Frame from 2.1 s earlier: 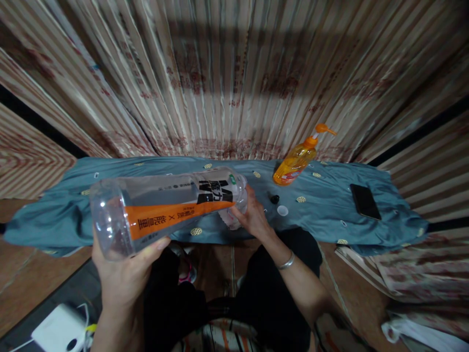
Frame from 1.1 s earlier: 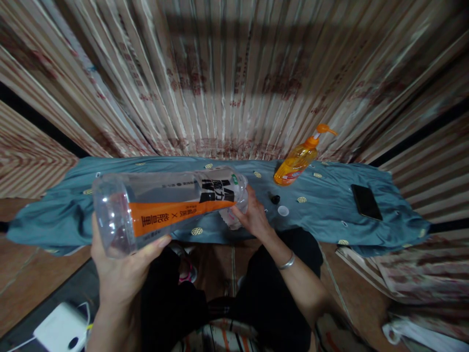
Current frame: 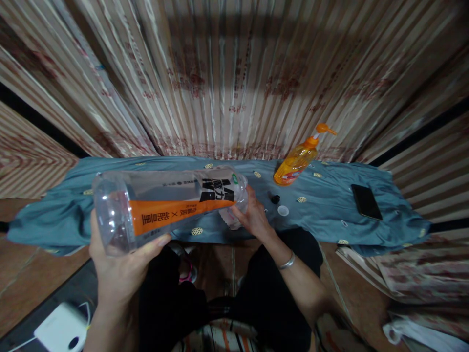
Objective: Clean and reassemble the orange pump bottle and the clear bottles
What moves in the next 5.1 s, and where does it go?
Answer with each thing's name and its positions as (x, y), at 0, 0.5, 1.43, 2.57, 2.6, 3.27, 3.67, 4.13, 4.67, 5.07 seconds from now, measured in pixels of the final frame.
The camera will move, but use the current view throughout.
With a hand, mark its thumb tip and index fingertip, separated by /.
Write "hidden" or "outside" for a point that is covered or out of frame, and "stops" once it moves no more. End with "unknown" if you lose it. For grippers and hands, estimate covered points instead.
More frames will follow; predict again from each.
left hand: (173, 232)/(126, 201) (173, 232)/(126, 202) (174, 232)/(128, 199) (174, 230)/(124, 192) stops

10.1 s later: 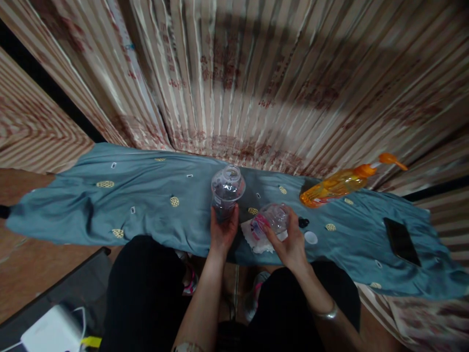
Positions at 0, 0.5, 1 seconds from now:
right hand: (261, 224)/(278, 206) (258, 223)/(276, 198) (294, 211)/(300, 196)

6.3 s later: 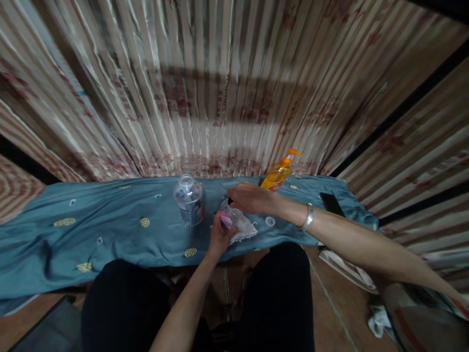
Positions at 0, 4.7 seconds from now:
black bottle cap: (230, 200) (237, 211)

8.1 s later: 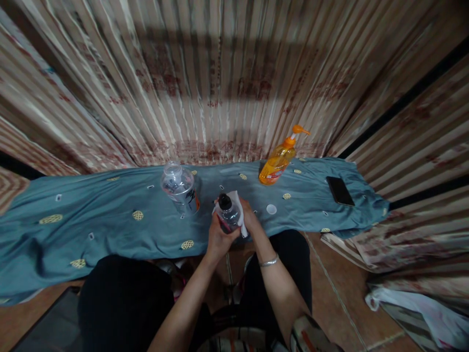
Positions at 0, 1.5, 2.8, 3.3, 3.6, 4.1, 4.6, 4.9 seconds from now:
small clear bottle with pink label: (229, 214) (213, 212) (289, 184) (279, 178) stops
black bottle cap: (224, 201) (206, 196) (308, 166) (291, 160) stops
white bottle cap: (271, 208) (271, 208) (271, 208) (271, 208) (271, 208) (271, 209) (236, 194) (192, 170)
left hand: (233, 215)/(227, 209) (225, 219)/(204, 203) unknown
right hand: (226, 195)/(227, 206) (226, 216)/(228, 203) (277, 191)/(287, 180) (270, 179)/(287, 175) (269, 176)/(289, 174) (264, 207)/(272, 203) (235, 200)/(235, 186) (201, 178)/(190, 162)

